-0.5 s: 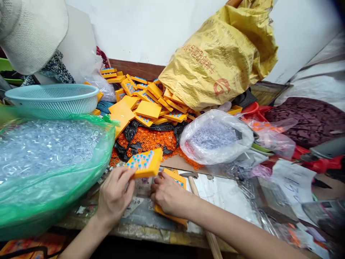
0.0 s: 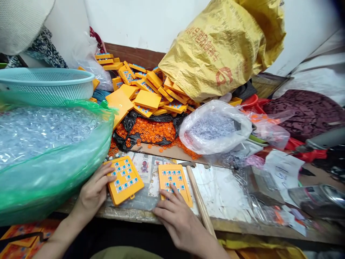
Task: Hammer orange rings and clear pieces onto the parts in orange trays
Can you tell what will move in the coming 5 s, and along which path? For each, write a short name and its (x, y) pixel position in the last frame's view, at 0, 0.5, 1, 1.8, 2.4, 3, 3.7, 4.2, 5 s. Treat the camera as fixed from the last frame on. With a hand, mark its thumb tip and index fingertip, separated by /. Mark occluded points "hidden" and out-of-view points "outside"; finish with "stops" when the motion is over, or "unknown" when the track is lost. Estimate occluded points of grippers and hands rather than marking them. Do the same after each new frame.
wooden-handled hammer: (199, 201) (198, 196) (204, 195) (194, 193) (198, 187) (203, 191) (200, 193) (196, 192) (198, 194)
orange tray with blue parts: (123, 180) (124, 172) stops
left hand: (107, 180)/(117, 178) (154, 157)/(162, 155) (164, 159)/(168, 159) (170, 176)/(172, 174) (174, 178)/(170, 173) (170, 177)/(171, 172) (166, 167)/(165, 163) (158, 154)/(159, 158) (162, 158)/(165, 158)
right hand: (163, 216)/(151, 216) (197, 193)/(201, 183) (199, 193)/(199, 187) (194, 207)/(189, 187) (198, 202)/(195, 182) (199, 202)/(200, 183) (196, 201)/(195, 184) (185, 191)/(190, 177) (187, 190)/(191, 177)

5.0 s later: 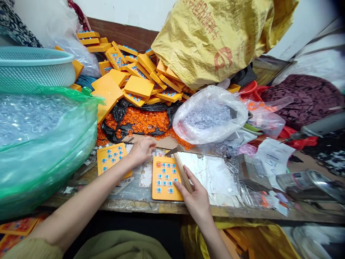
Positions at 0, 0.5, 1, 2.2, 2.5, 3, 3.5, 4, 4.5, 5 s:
wooden-handled hammer: (187, 184) (187, 189) (187, 188) (200, 188) (195, 190) (203, 187) (198, 188) (201, 188) (200, 192) (199, 197)
left hand: (154, 149)/(157, 149) (162, 165)/(168, 153) (161, 167)/(168, 150) (170, 165)/(173, 150) (172, 165)/(171, 148) (165, 146)/(167, 148) (173, 167)/(178, 154) (153, 137)/(153, 138) unknown
right hand: (178, 179)/(183, 167) (187, 194)/(183, 175) (190, 196)/(184, 177) (198, 194)/(199, 176) (194, 195)/(191, 179) (197, 190)/(200, 179) (199, 196)/(196, 178) (197, 191)/(200, 179) (194, 194)/(198, 182) (195, 202)/(196, 187)

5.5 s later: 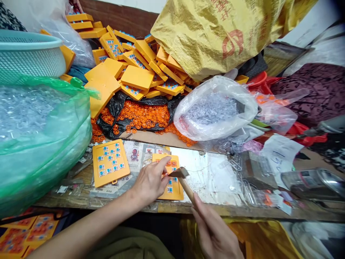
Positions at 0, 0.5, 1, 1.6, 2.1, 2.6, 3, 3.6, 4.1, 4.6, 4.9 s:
wooden-handled hammer: (195, 202) (204, 196) (201, 199) (194, 209) (188, 209) (204, 204) (202, 208) (206, 208) (207, 203) (209, 212) (199, 212)
left hand: (166, 177)/(171, 159) (150, 132)/(148, 129) (150, 136)/(150, 130) (160, 182)/(164, 163) (158, 180)/(158, 162) (159, 137)/(157, 133) (166, 170)/(169, 156) (165, 159)/(164, 154) (166, 139)/(165, 136) (169, 184)/(177, 171) (167, 184)/(175, 169)
right hand: (198, 215)/(195, 195) (198, 202)/(203, 188) (196, 203)/(200, 190) (191, 218)/(191, 200) (190, 219)/(185, 201) (198, 208)/(202, 195) (197, 217)/(200, 200) (201, 214)/(204, 197) (201, 210)/(207, 195) (207, 224)/(209, 207) (201, 226)/(198, 205)

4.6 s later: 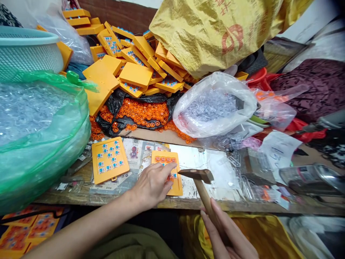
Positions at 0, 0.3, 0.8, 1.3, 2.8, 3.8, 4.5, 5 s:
wooden-handled hammer: (209, 207) (198, 207) (206, 212) (215, 204) (201, 195) (209, 202) (204, 201) (186, 223)
left hand: (169, 180)/(176, 167) (167, 181)/(175, 165) (165, 179)/(174, 164) (149, 140)/(153, 137) (172, 168)/(179, 155) (132, 127)/(135, 125) (146, 137)/(151, 133) (155, 189)/(165, 168)
right hand: (206, 219)/(208, 202) (200, 220)/(197, 200) (208, 223)/(204, 205) (206, 212)/(212, 197) (198, 203)/(195, 185) (202, 202)/(207, 191) (198, 202)/(205, 190) (187, 227)/(184, 212)

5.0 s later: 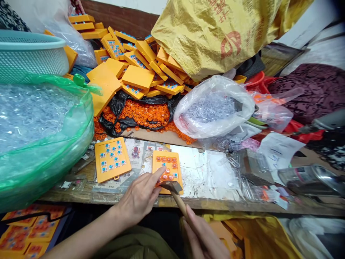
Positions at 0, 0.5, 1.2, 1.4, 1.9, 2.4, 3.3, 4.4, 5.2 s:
wooden-handled hammer: (188, 216) (184, 211) (193, 197) (182, 163) stops
orange tray with blue parts: (167, 172) (167, 172) (168, 172) (168, 172) (170, 172) (169, 172) (168, 183) (159, 171) (152, 165)
left hand: (157, 187)/(166, 167) (157, 185)/(157, 164) (162, 164)/(155, 154) (161, 167)/(154, 155) (165, 168)/(161, 155) (167, 165)/(168, 159) (166, 173)/(165, 167) (166, 193)/(159, 159) (161, 178)/(148, 156)
right hand: (188, 225)/(186, 209) (189, 220)/(187, 203) (192, 171)/(190, 163) (221, 164)/(218, 156) (187, 165)/(191, 162) (190, 168)/(191, 166) (169, 175)/(173, 162) (174, 189)/(163, 185) (189, 127)/(187, 125)

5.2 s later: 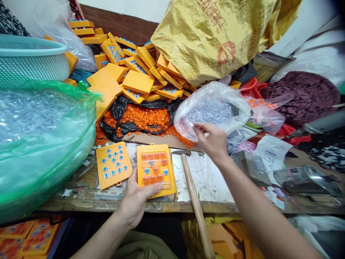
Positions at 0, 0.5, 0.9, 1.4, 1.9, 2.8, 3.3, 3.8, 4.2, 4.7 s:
orange tray with blue parts: (155, 170) (154, 177) (154, 175) (156, 175) (158, 177) (139, 205) (146, 191) (160, 192) (156, 193) (122, 191)
left hand: (166, 184)/(151, 161) (163, 189)/(149, 165) (164, 187)/(148, 164) (166, 191)/(149, 172) (164, 193)/(155, 178) (145, 195)/(140, 175) (125, 175)/(137, 168) (142, 177)/(153, 172) (147, 182)/(155, 175) (109, 183)/(109, 168)
right hand: (190, 132)/(187, 130) (201, 116)/(200, 112) (177, 178)/(168, 167) (173, 185)/(172, 171) (167, 186)/(179, 176) (39, 128)/(51, 135) (153, 173)/(134, 169) (155, 197)/(147, 196) (145, 227)/(147, 200) (150, 180)/(145, 169)

